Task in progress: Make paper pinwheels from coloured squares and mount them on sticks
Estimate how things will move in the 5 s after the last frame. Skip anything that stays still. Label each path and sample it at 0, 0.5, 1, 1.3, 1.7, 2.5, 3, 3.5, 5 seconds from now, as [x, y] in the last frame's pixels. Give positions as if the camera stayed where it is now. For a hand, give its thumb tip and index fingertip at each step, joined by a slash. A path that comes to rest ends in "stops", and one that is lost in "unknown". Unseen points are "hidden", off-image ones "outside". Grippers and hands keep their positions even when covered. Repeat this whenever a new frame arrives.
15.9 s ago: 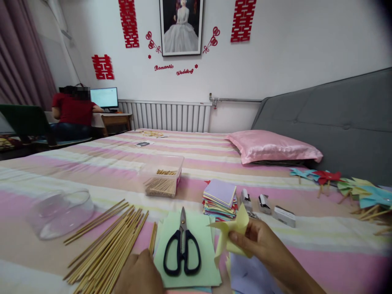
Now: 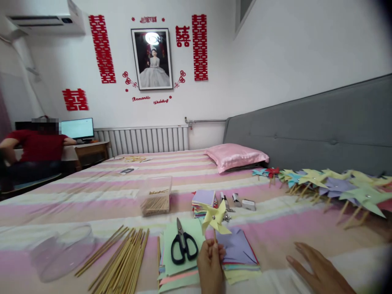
wooden stick: [211, 236] [216, 244] stops
right hand: [288, 256]/[290, 246] [293, 261]/[294, 250] stops

